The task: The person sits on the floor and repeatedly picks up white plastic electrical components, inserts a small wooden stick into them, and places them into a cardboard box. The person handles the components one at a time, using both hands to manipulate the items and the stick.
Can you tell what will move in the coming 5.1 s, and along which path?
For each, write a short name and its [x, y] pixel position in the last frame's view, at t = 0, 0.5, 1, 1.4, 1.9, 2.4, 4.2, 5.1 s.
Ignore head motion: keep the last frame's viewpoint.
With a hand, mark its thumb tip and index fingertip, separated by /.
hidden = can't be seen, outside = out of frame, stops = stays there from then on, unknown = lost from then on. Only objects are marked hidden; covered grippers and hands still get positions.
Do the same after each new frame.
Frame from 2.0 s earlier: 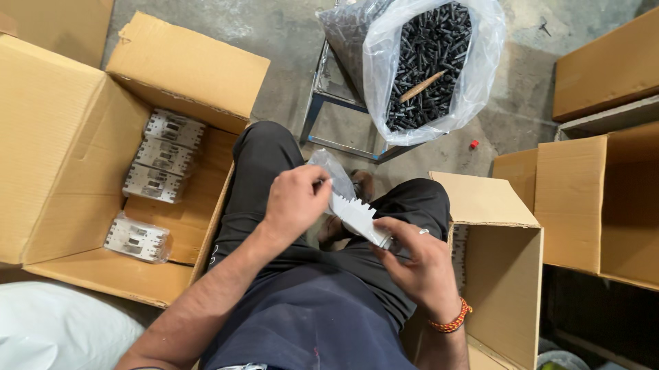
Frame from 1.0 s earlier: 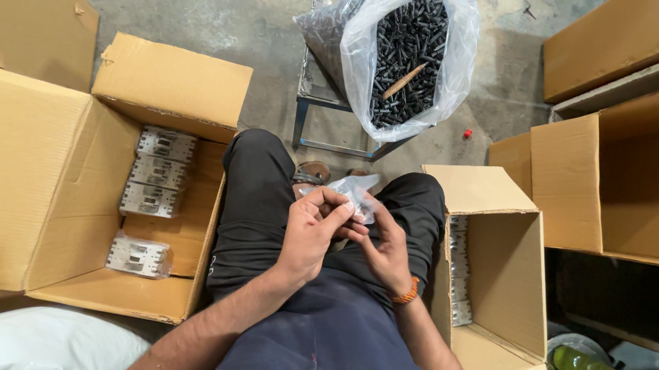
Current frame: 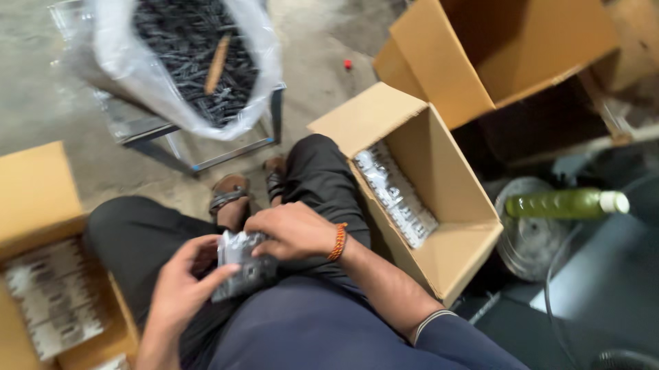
white plastic breaker housing: [243, 265] [410, 148] [349, 182] [348, 184] [360, 174] hidden hidden hidden
white plastic breaker housing: [111, 365] [111, 365] [111, 365] [111, 365] [111, 365] [111, 365] [238, 295] [212, 248]
small clear plastic bag: [243, 265] [410, 148] [349, 182] [348, 184] [360, 174] hidden hidden hidden
small clear plastic bag: outside outside outside outside outside outside outside [172, 260]
left hand: [233, 269]/[223, 243] [141, 255]/[137, 259] [157, 249]/[152, 254] [156, 244]/[152, 252] [162, 230]/[157, 235] [138, 285]/[135, 291] [206, 309]/[197, 307] [164, 268]/[177, 253]
right hand: [259, 252]/[254, 230] [421, 152]/[433, 145] [349, 179]/[355, 175] [341, 182]/[359, 166] [363, 179]/[363, 171] [344, 182]/[347, 185] [292, 230]/[286, 219] [282, 210]/[274, 197]

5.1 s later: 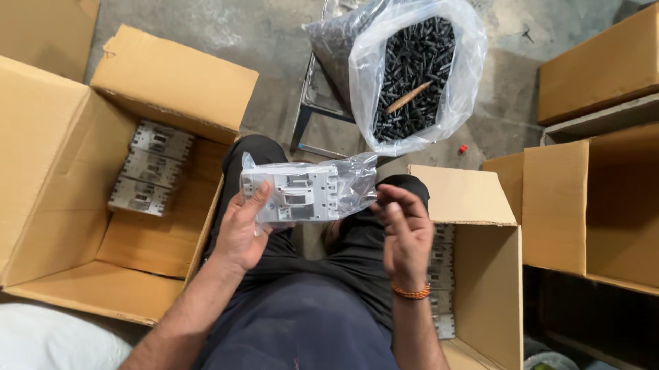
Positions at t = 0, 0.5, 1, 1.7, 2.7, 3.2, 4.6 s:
white plastic breaker housing: [291, 195] [300, 205] [317, 215] [328, 211] [270, 222] [272, 208] [263, 223]
small clear plastic bag: [311, 190] [318, 203] [330, 216] [284, 192] [263, 190] [261, 175] [264, 191]
left hand: [263, 187]/[275, 181] [272, 190]/[286, 185] [279, 186]/[299, 185] [256, 183]/[251, 174] [263, 210]/[288, 199] [272, 196]/[294, 183] [268, 206]/[289, 191]
right hand: [386, 206]/[385, 191] [373, 224]/[360, 217] [350, 224]/[341, 204] [364, 218]/[352, 211] [385, 133]/[385, 122] [382, 175]/[378, 175] [394, 98]/[408, 105]

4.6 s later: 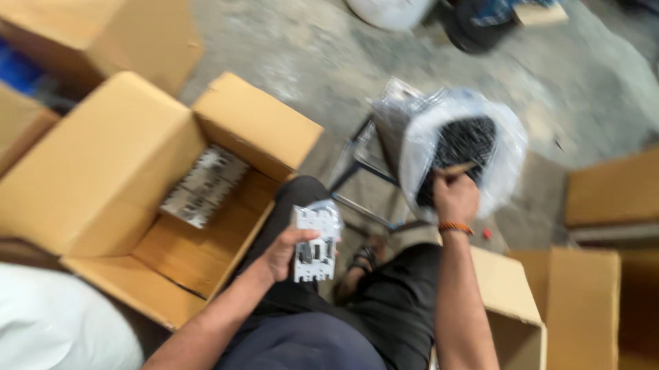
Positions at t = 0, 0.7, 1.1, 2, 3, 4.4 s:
white plastic breaker housing: [314, 245] [322, 233] [329, 238] [329, 240] [346, 229] [395, 254]
pointed wooden stick tool: [456, 170] [400, 248] [391, 256] [396, 261] [445, 167] [445, 167]
small clear plastic bag: [322, 218] [316, 201] [324, 204] [324, 211] [347, 194] [349, 238]
small black plastic pin: hidden [339, 247] [348, 250] [354, 246] [362, 246] hidden
left hand: [316, 233]/[333, 226] [318, 218]/[335, 214] [327, 222]/[343, 217] [333, 234]/[336, 212] [335, 208]/[339, 199] [374, 264]/[369, 260]
right hand: [437, 169]/[448, 178] [423, 248]/[419, 242] [401, 257]/[406, 250] [399, 260]/[407, 256] [359, 259]/[364, 240] [403, 251]/[417, 233]

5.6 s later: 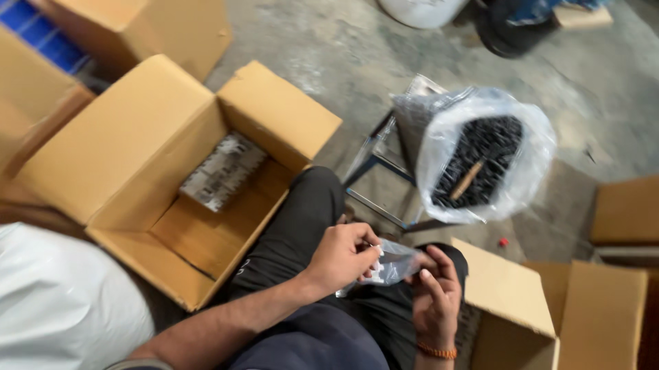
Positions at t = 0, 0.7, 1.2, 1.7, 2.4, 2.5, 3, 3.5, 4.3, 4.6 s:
white plastic breaker housing: [371, 269] [365, 269] [376, 278] [459, 334] [441, 322] [442, 327] hidden hidden hidden hidden
white plastic breaker housing: [207, 189] [207, 189] [207, 189] [207, 189] [207, 189] [207, 189] [207, 189] [228, 168] [361, 251] [365, 245]
small clear plastic bag: [383, 266] [365, 269] [376, 278] [459, 334] [441, 322] [442, 327] hidden hidden hidden hidden
small clear plastic bag: [207, 189] [207, 189] [207, 189] [207, 189] [207, 189] [207, 189] [207, 189] [228, 168] [363, 244] [371, 242]
left hand: [378, 249]/[377, 250] [375, 264]/[373, 247] [352, 240]/[351, 253] [332, 210]/[324, 210] [328, 220]/[320, 223] [298, 204]/[291, 209] [226, 184]/[218, 197] [230, 176]/[234, 180] [352, 248]/[359, 232] [346, 233]/[350, 229]
right hand: [422, 272]/[429, 247] [390, 243]/[395, 233] [385, 277]/[395, 260] [472, 342]/[473, 341] [438, 308]/[432, 318] [437, 322]/[435, 322] [452, 290]/[454, 296] [442, 275]/[444, 281] [376, 257]/[381, 238] [401, 268]/[407, 261]

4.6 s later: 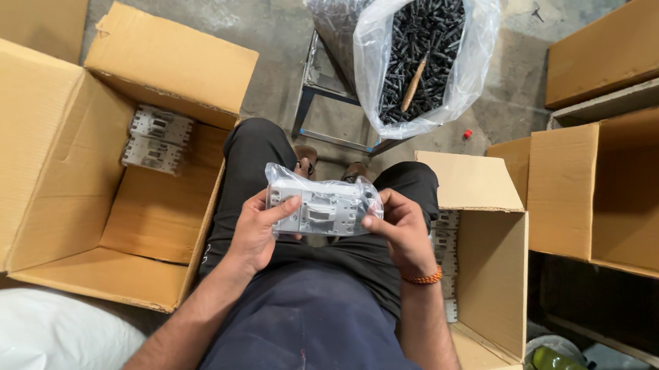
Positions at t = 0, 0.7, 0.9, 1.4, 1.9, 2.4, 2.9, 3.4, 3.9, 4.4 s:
white plastic breaker housing: [319, 209] [318, 215] [325, 220] [345, 213] [267, 198] [267, 211] [269, 212] [291, 205] [294, 210] [268, 205]
small clear plastic bag: [324, 203] [331, 212] [339, 218] [282, 192] [296, 187] [261, 181] [265, 182] [269, 180] [281, 185] [254, 181]
small black plastic pin: hidden hidden hidden hidden hidden hidden [396, 116] [333, 207] [311, 224] hidden
left hand: [296, 201]/[300, 194] [292, 194]/[303, 188] [285, 188]/[308, 194] [252, 176]/[253, 157] [260, 196]/[284, 168] [261, 202]/[292, 178] [265, 204]/[295, 180] [289, 199]/[309, 190] [300, 206]/[305, 187] [271, 198]/[291, 183]
right hand: [365, 218]/[371, 207] [365, 223]/[358, 209] [357, 233]/[351, 214] [383, 219]/[373, 211] [321, 211]/[313, 209] [383, 97]/[383, 87] [397, 102]/[399, 97] [350, 202]/[348, 198] [321, 231]/[318, 221] [393, 133]/[397, 132]

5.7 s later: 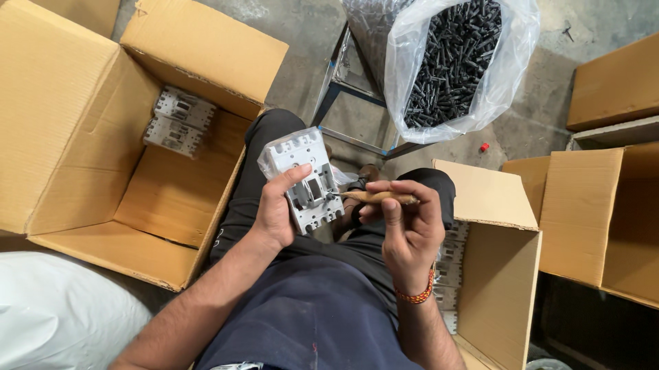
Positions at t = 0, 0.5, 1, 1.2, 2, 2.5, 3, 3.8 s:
white plastic breaker housing: [307, 183] [306, 183] [305, 183] [302, 183] [298, 183] [304, 183] [320, 180] [378, 219]
pointed wooden stick tool: [379, 197] [366, 211] [363, 208] [369, 209] [406, 189] [465, 83] stops
small clear plastic bag: [286, 153] [287, 152] [286, 153] [284, 153] [280, 156] [289, 153] [303, 150] [313, 172]
small black plastic pin: [329, 196] [329, 196] [329, 196] [327, 196] hidden hidden [343, 198] hidden
left hand: [304, 168]/[320, 159] [306, 171]/[315, 159] [306, 172]/[315, 154] [305, 172]/[315, 155] [300, 178]/[309, 152] [304, 174]/[322, 154] [307, 169]/[315, 154] [304, 149]/[301, 154]
right hand: [392, 199]/[397, 185] [370, 213]/[372, 198] [368, 210]/[376, 193] [374, 214]/[376, 196] [407, 188]/[415, 186] [425, 135]/[433, 122] [342, 208]/[344, 190] [365, 228]/[372, 192]

